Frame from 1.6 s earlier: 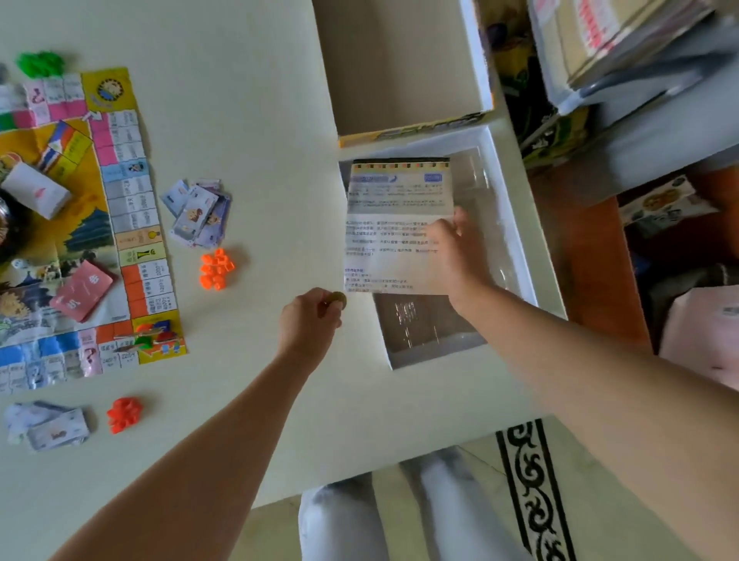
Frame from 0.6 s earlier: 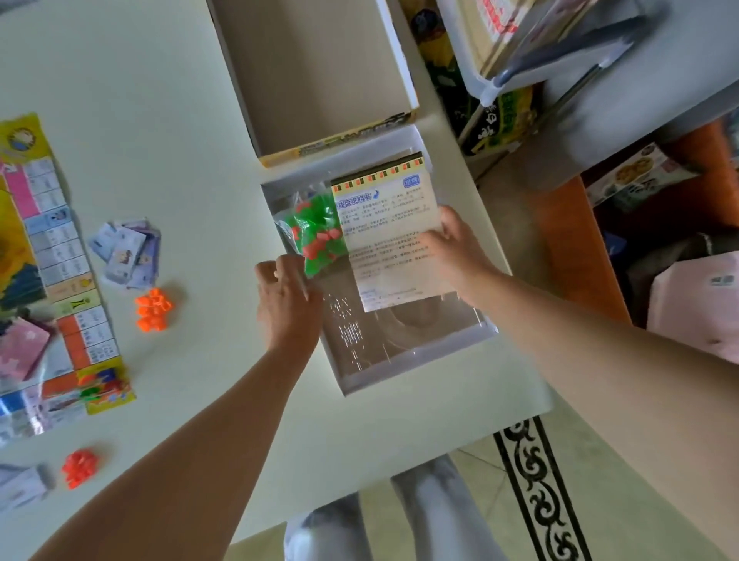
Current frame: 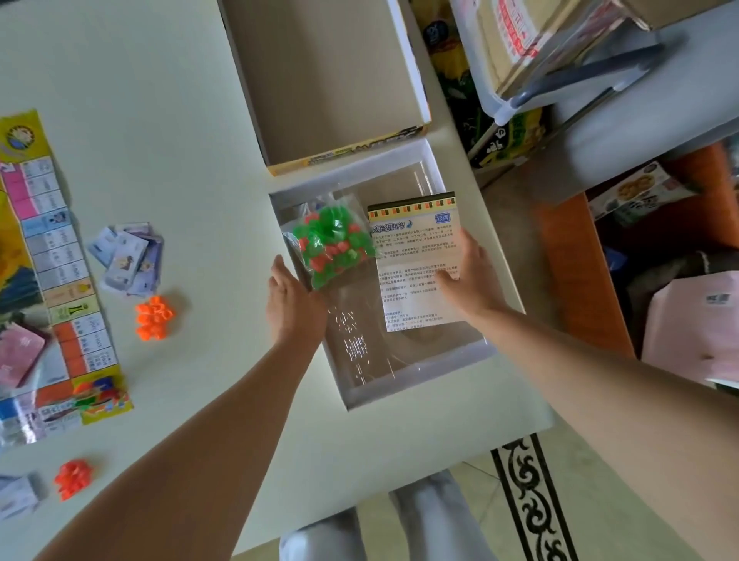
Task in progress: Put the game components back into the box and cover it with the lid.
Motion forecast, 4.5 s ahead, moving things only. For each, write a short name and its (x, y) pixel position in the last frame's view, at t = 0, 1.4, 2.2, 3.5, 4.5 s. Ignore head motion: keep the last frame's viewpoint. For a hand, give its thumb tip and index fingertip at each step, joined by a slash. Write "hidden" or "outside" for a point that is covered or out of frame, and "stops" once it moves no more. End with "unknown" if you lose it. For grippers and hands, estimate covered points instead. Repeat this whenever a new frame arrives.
printed instruction sheet: (417, 263) (375, 304) (375, 304) hidden hidden
white game box base with plastic tray: (379, 275) (341, 314) (345, 315) (364, 423) hidden
yellow illustrated game box lid: (326, 72) (307, 58) (313, 49) (336, 273) (338, 310)
left hand: (321, 289)/(285, 258) (250, 222)/(254, 205) (259, 225)/(266, 217) (281, 349)/(284, 356) (294, 383)/(274, 376)
right hand: (437, 271)/(455, 229) (335, 165)/(327, 172) (311, 160)/(318, 141) (459, 323)/(448, 340) (428, 357)/(435, 354)

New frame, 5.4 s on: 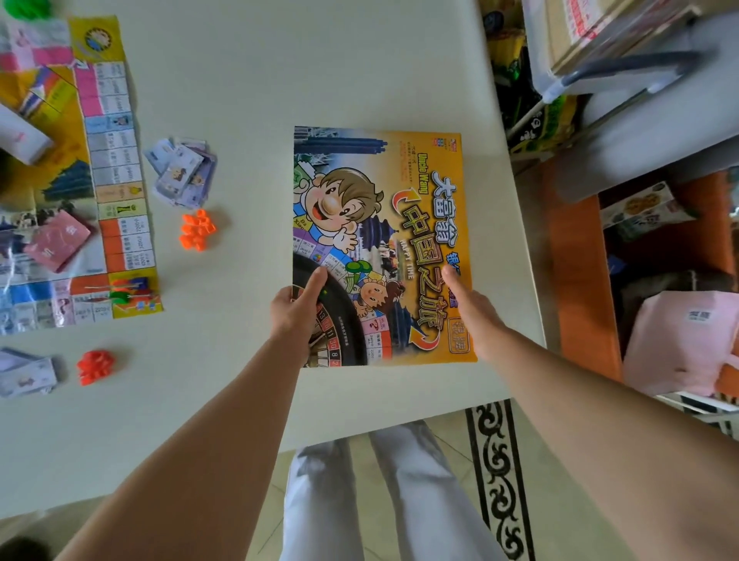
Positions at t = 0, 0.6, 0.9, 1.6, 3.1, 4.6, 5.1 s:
yellow illustrated game box lid: (381, 245) (375, 253) (373, 213) (154, 301) outside outside outside
left hand: (322, 269)/(313, 294) (303, 283)/(304, 310) (275, 288)/(298, 303) (3, 525)/(30, 471) outside outside outside
right hand: (441, 264)/(438, 287) (443, 249)/(432, 277) (434, 233)/(415, 271) (226, 283)/(230, 290) outside outside outside

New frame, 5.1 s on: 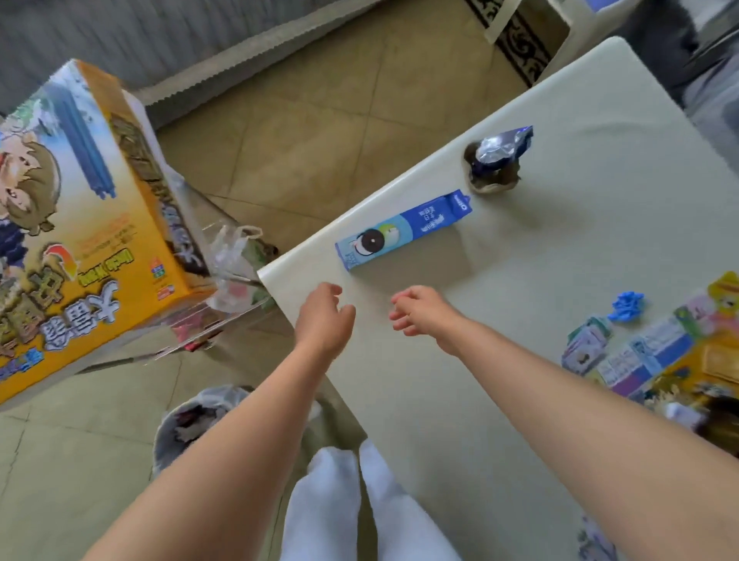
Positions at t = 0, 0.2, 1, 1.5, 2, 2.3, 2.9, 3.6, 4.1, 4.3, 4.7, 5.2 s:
blue Oreo carton: (403, 229) (402, 229) (395, 216) (398, 216) (381, 332) (310, 451) (191, 532) (207, 469) stops
brown pulp cup holder: (491, 171) (491, 171) (487, 169) (476, 205) (450, 324) (369, 426) (191, 527) (172, 468) stops
blue foil cookie wrapper: (502, 147) (502, 147) (503, 148) (492, 191) (459, 302) (376, 391) (208, 483) (175, 441) stops
trash bin with white liner: (196, 428) (196, 428) (196, 428) (196, 428) (196, 428) (196, 428) (196, 428) (196, 428) (196, 428) (196, 428) (196, 428) (174, 444)
left hand: (345, 304)/(338, 288) (370, 272)/(355, 245) (405, 224)/(382, 208) (419, 222)/(392, 208) (398, 312)/(378, 322) (294, 453)/(316, 465) (167, 535)/(176, 536) (170, 510)/(173, 498) (178, 521)/(184, 523) (187, 533)/(188, 537) (192, 500)/(195, 494) (162, 499)/(174, 495)
right hand: (400, 304)/(392, 302) (432, 291)/(424, 290) (498, 180)/(509, 192) (488, 222)/(494, 221) (467, 319)/(473, 313) (391, 396)/(399, 390) (234, 485)/(246, 475) (214, 462)/(234, 439) (222, 496)/(220, 490) (229, 512)/(222, 520) (238, 467)/(247, 453) (218, 425)/(220, 428)

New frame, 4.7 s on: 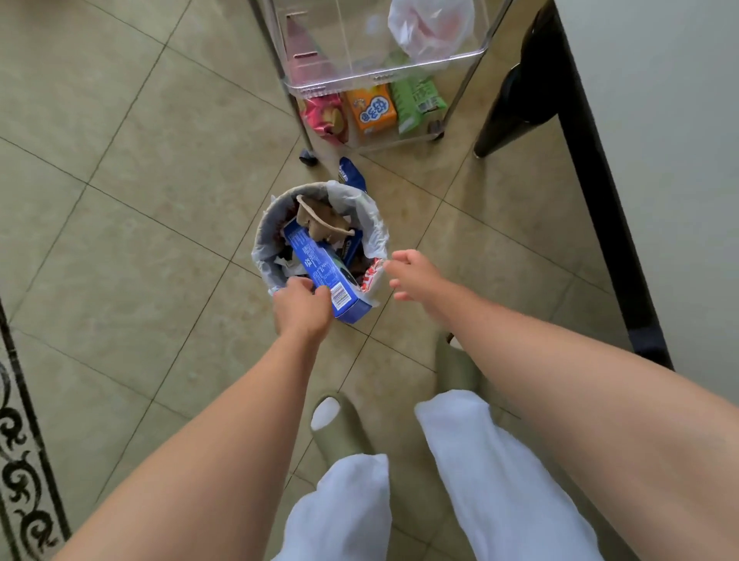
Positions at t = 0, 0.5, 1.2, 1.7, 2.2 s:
blue foil cookie wrapper: (351, 174) (351, 174) (340, 190) (305, 174) (178, 260)
trash bin with white liner: (320, 243) (276, 241) (266, 235) stops
left hand: (318, 286)/(314, 288) (255, 294)/(264, 298) (237, 302)/(254, 297) (244, 308)/(254, 303) (221, 313)/(235, 309)
right hand: (388, 263)/(391, 258) (345, 226)/(339, 236) (354, 214)/(354, 214) (343, 200)/(347, 183) (261, 245)/(280, 256)

